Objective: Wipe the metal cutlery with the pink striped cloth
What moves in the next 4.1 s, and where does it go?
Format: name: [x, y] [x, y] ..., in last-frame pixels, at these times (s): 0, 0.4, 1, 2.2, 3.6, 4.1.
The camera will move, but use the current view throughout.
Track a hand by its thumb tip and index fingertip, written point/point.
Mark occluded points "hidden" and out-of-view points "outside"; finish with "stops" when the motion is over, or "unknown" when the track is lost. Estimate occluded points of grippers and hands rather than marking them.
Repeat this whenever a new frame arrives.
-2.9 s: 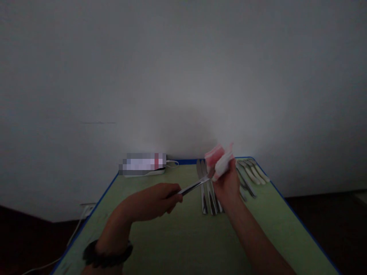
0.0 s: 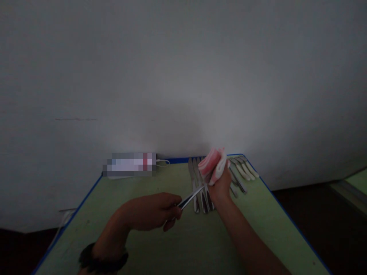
pink and white striped cloth: [213, 165] [193, 172] [227, 160] [204, 163] [196, 165] [186, 169]
metal table knife: [202, 188] [196, 185] [209, 185] [207, 170] [198, 169] [191, 168]
left hand: [182, 212]/[174, 223] [187, 203]/[183, 213] [188, 218]/[188, 225] [195, 186]/[188, 199] [193, 196]/[192, 207] [190, 195]/[188, 203]
right hand: [223, 160]/[216, 157] [210, 164]/[198, 166] [231, 154]/[228, 154] [213, 160]/[203, 168] [200, 166]/[200, 164] [198, 166]/[185, 173]

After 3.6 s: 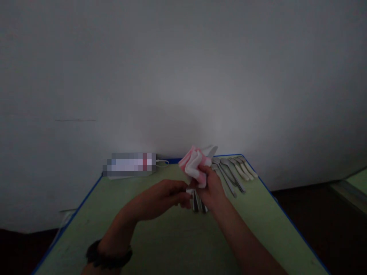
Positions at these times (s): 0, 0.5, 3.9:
pink and white striped cloth: [195, 165] [184, 170] [210, 159]
metal table knife: [197, 170] [190, 169] [205, 175]
left hand: [191, 196]/[190, 207] [189, 195]/[186, 203] [188, 191]/[182, 205]
right hand: [199, 166]/[198, 165] [197, 166]/[183, 173] [224, 154]/[214, 155]

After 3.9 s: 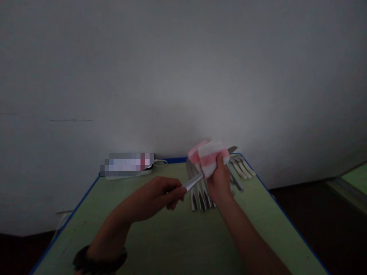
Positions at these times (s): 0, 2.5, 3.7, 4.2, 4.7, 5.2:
pink and white striped cloth: [208, 157] [202, 161] [222, 154] [203, 158] [189, 188] [182, 192]
metal table knife: [204, 173] [196, 174] [206, 169] [200, 173] [192, 191] [189, 190]
left hand: [187, 189]/[181, 203] [182, 190]/[179, 195] [183, 186]/[178, 200] [189, 186]/[180, 202] [173, 205]/[171, 201] [173, 213]/[173, 218]
right hand: [222, 152]/[212, 154] [211, 155]/[202, 156] [229, 150]/[220, 151] [212, 157]/[200, 166] [195, 185]/[193, 200] [188, 189]/[185, 199]

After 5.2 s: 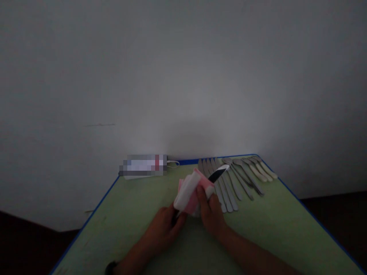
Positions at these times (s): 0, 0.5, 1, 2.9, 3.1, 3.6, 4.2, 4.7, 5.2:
pink and white striped cloth: [193, 192] [198, 187] [196, 190] [218, 166] [201, 182] [200, 186] [200, 184] [191, 193] [202, 177]
metal table knife: [201, 190] [199, 193] [200, 195] [208, 192] [202, 195] [202, 198] [201, 193] stops
left hand: [185, 214]/[185, 220] [181, 216]/[188, 207] [184, 219]/[189, 210] [191, 220]/[189, 226] [190, 216]/[187, 225] [193, 218]/[190, 224] [193, 213]/[196, 209] [190, 212]/[193, 209] [192, 211]/[192, 214]
right hand: [200, 188]/[197, 200] [203, 181]/[200, 194] [203, 186]/[200, 202] [229, 163]/[219, 176] [207, 178]/[206, 197] [204, 183]/[202, 194] [206, 178]/[201, 180] [198, 184]/[194, 189] [220, 169]/[203, 167]

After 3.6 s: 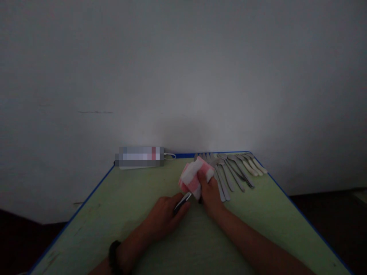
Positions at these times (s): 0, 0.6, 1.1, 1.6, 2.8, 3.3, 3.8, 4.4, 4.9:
pink and white striped cloth: [196, 176] [196, 174] [188, 182] [198, 166] [211, 160] [214, 154] [216, 153] [218, 152] [194, 171]
metal table knife: [197, 187] [197, 183] [195, 181] [196, 181] [202, 180] [204, 178] [202, 179] [211, 172] [204, 172]
left hand: [189, 204]/[185, 210] [188, 200]/[191, 198] [186, 199]/[188, 197] [187, 198]/[187, 202] [187, 198]/[189, 202] [187, 197]/[188, 207] [187, 195]/[187, 206] [191, 196]/[197, 199] [188, 196]/[186, 211]
right hand: [200, 173]/[198, 183] [202, 168]/[197, 171] [195, 173]/[190, 178] [216, 159]/[200, 157] [222, 154]/[212, 157] [226, 151]/[216, 154] unknown

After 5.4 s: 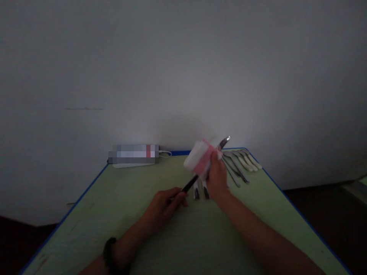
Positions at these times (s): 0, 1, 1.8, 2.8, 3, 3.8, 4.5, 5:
pink and white striped cloth: [191, 170] [193, 176] [186, 170] [204, 160] [219, 153] [217, 154] [206, 165] [211, 146]
metal table knife: [200, 173] [196, 182] [195, 170] [202, 179] [209, 179] [207, 176] [204, 179] [200, 171]
left hand: [185, 194]/[185, 205] [188, 198]/[187, 203] [184, 191]/[185, 190] [189, 209]/[187, 212] [189, 211]/[187, 214] [190, 201]/[186, 208] [190, 201]/[187, 210] [185, 193]/[176, 215]

